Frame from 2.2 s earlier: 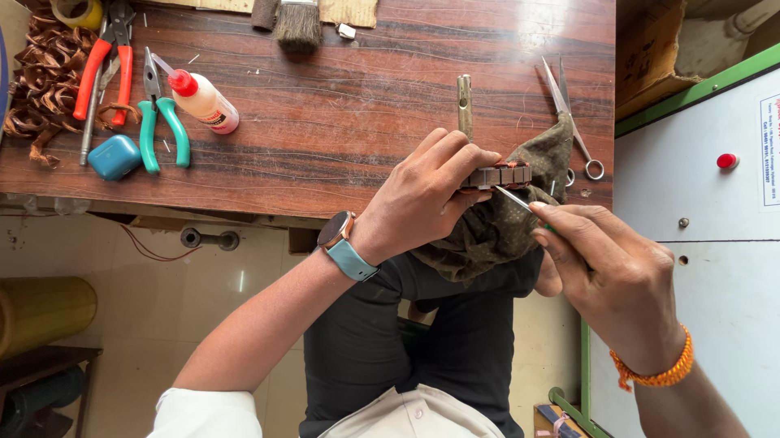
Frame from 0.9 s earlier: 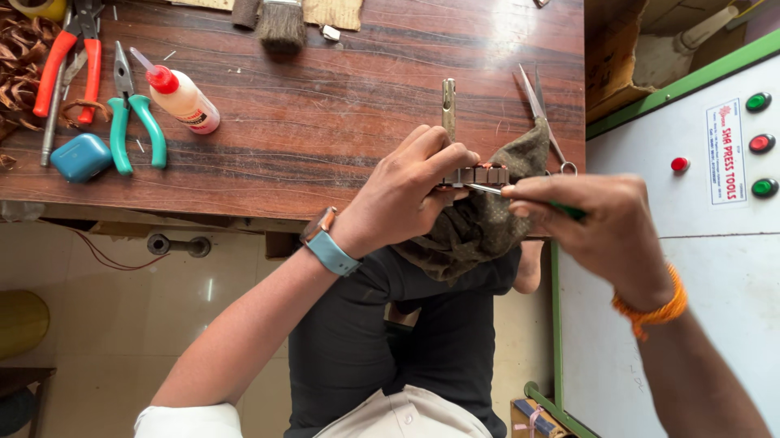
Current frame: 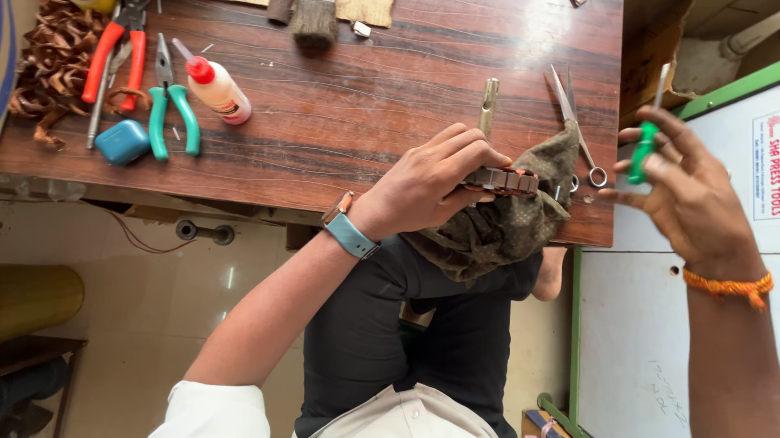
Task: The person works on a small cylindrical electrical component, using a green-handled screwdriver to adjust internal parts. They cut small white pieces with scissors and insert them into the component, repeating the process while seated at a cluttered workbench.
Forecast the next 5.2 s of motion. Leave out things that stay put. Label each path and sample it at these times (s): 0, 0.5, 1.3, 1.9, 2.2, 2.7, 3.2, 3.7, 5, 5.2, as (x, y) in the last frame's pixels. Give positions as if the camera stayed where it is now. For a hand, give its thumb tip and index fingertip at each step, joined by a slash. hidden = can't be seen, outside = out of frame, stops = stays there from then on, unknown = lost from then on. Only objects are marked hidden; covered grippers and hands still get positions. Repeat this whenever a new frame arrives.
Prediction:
copper-wound fan stator with shaft: (495, 180) (490, 170) (473, 156) (466, 148) (463, 148) (470, 150) (471, 147) (475, 152) (474, 189) (474, 179)
green-handled screwdriver: (647, 134) (637, 202) (589, 173) (500, 189) (516, 161) (504, 178) (495, 183) (612, 188) (501, 118) (528, 87)
left hand: (484, 201)/(504, 162) (481, 191)/(497, 152) (466, 162)/(493, 119) (461, 158)/(481, 114) (463, 153)/(481, 110) (469, 161)/(488, 115) (475, 159)/(492, 114) (461, 157)/(482, 113) (481, 213)/(493, 149) (476, 203)/(497, 161)
right hand: (657, 157)/(651, 111) (634, 218)/(624, 194) (528, 163)/(548, 154) (486, 142)/(499, 136) (489, 133)/(502, 119) (496, 140)/(507, 132) (498, 134)/(509, 132) (582, 147)/(574, 151) (474, 125)/(490, 131) (492, 82)/(498, 82)

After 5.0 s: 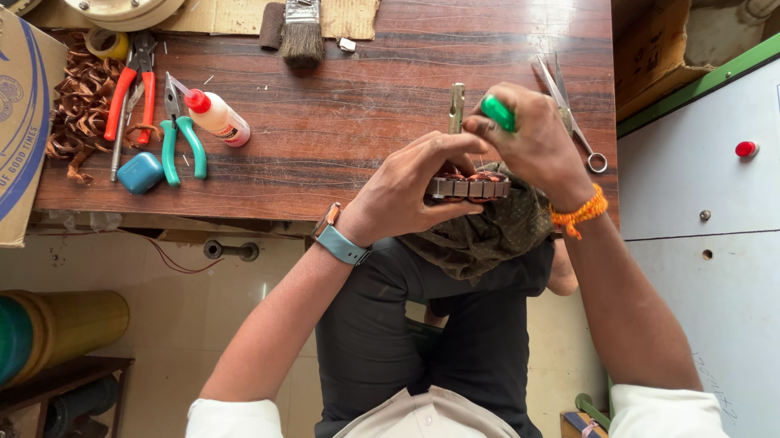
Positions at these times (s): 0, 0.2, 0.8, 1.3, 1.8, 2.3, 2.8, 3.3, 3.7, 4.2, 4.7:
copper-wound fan stator with shaft: (468, 186) (468, 177) (463, 152) (461, 149) (462, 154) (460, 156) (461, 156) (461, 154) (454, 149) (463, 148) (453, 122)
green-handled screwdriver: (495, 113) (520, 79) (642, 77) (544, 125) (527, 119) (527, 159) (582, 121) (541, 157) (507, 170) (550, 116) (437, 57)
dark olive cloth rag: (483, 229) (483, 229) (483, 229) (483, 229) (483, 229) (483, 229) (483, 229) (483, 229) (483, 229) (483, 229) (490, 200)
left hand: (479, 209)/(481, 145) (474, 200)/(487, 156) (483, 170)/(486, 123) (487, 169)/(488, 121) (480, 170)/(486, 120) (472, 163)/(478, 124) (464, 169)/(473, 129) (465, 170)/(475, 129) (461, 154)/(467, 116) (471, 157)/(481, 114) (477, 104)/(475, 56)
right hand: (469, 123)/(486, 127) (483, 79)/(490, 79) (649, 103)/(634, 86) (510, 133)/(509, 118) (507, 139)/(493, 110) (500, 164)/(506, 146) (571, 132)/(557, 105) (505, 160)/(515, 144) (480, 157)/(490, 140) (562, 129)/(551, 123) (491, 229)/(495, 202)

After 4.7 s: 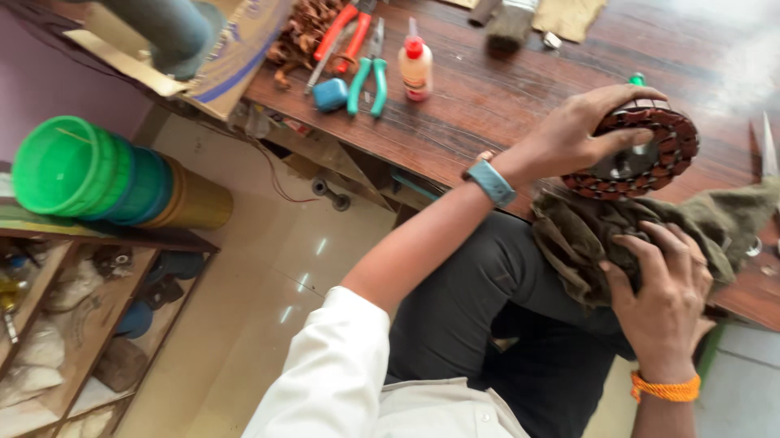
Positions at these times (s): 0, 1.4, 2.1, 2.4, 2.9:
copper-wound fan stator with shaft: (630, 148) (607, 158) stops
left hand: (660, 140)/(680, 91) (535, 86)/(547, 74) (499, 123)/(508, 119) (502, 131)/(515, 123) (520, 146)/(540, 132)

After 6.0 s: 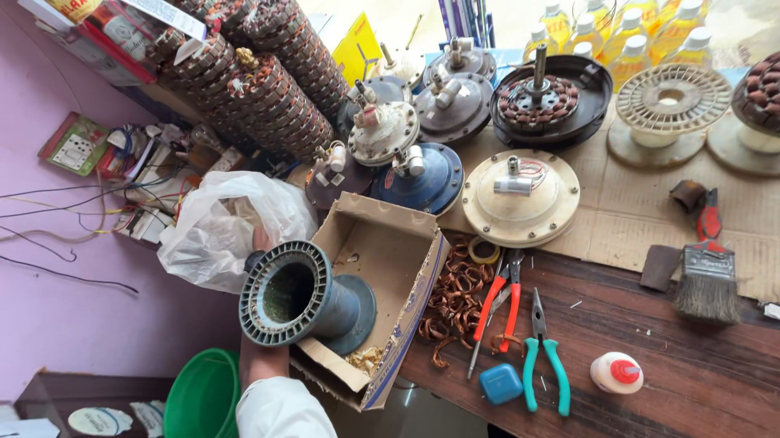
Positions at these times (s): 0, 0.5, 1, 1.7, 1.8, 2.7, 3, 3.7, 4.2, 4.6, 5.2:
small white square paper piece: hidden hidden hidden (704, 424) outside stops
small white paper piece: hidden hidden hidden hidden (636, 364) (614, 371) (599, 360) (620, 368) outside outside outside
left hand: (284, 227)/(281, 228) (280, 207)/(274, 206) (159, 162)/(178, 174) (648, 360)/(638, 369) (638, 351)/(631, 363) (608, 363)/(602, 360) (594, 351)/(587, 351) (623, 347)/(614, 349) outside outside outside

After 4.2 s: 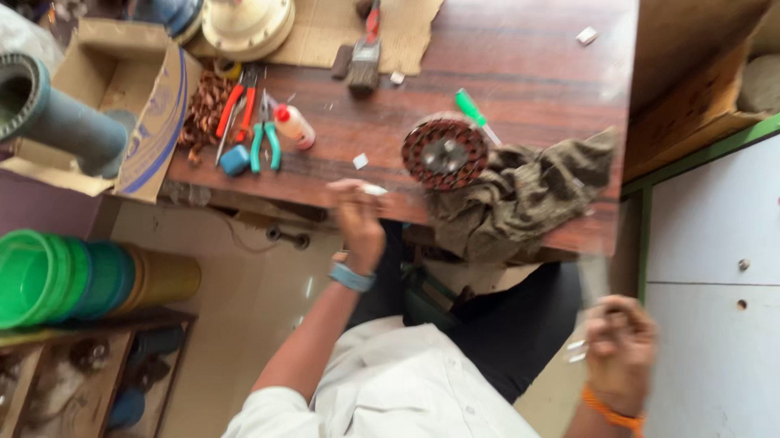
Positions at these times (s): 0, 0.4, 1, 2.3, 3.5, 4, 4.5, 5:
steel scissors: (594, 298) (429, 251) (481, 274) (410, 268) (416, 271) (444, 245) (424, 265) (423, 266)
small white paper piece: (374, 190) (436, 207) (483, 229) (392, 220) (391, 226) (386, 206) (407, 220) (410, 225)
left hand: (366, 183)/(366, 181) (423, 203)/(428, 208) (471, 225)/(476, 227) (383, 217)/(388, 215) (387, 220)/(391, 220) (382, 207)/(382, 199) (401, 216)/(407, 216) (405, 220)/(410, 217)
right hand: (618, 310)/(608, 302) (468, 283)/(477, 265) (487, 342)/(483, 306) (421, 328)/(409, 297) (425, 323)/(417, 315) (425, 304)/(424, 278) (421, 324)/(412, 285) (422, 323)/(411, 293)

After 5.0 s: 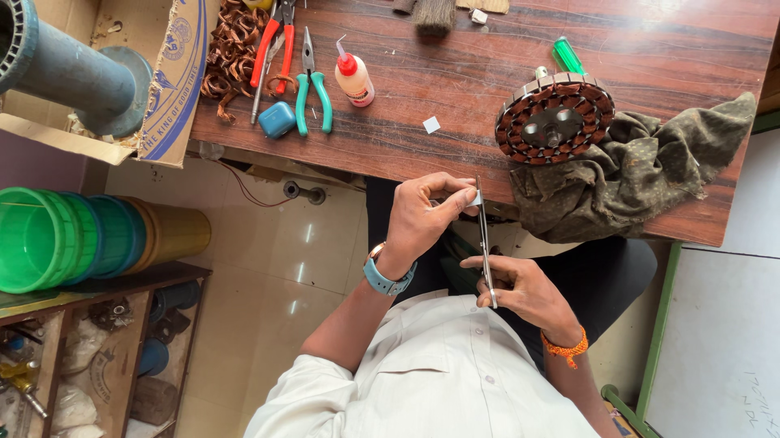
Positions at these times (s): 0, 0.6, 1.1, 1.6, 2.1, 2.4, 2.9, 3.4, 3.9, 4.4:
steel scissors: (484, 241) (633, 206) (658, 127) stops
small white paper piece: (475, 197) (480, 192) (481, 212) (497, 213) (495, 221) (510, 223) (500, 201) (507, 193) (530, 194) (510, 204)
left hand: (471, 193)/(474, 188) (467, 197)/(478, 180) (470, 213)/(474, 208) (491, 214)/(491, 213) (491, 226)/(489, 219) (506, 221)/(504, 220) (496, 196)/(495, 196) (499, 203)/(500, 193) (525, 206)/(525, 198) (501, 210)/(501, 200)
right hand: (480, 299)/(464, 266) (589, 255)/(587, 221) (648, 156)/(669, 122) (499, 225)/(504, 209) (501, 224)/(501, 217) (516, 229)/(520, 219) (506, 201)/(507, 186) (510, 193)/(506, 187) (536, 198)/(544, 180) (515, 204)/(520, 195)

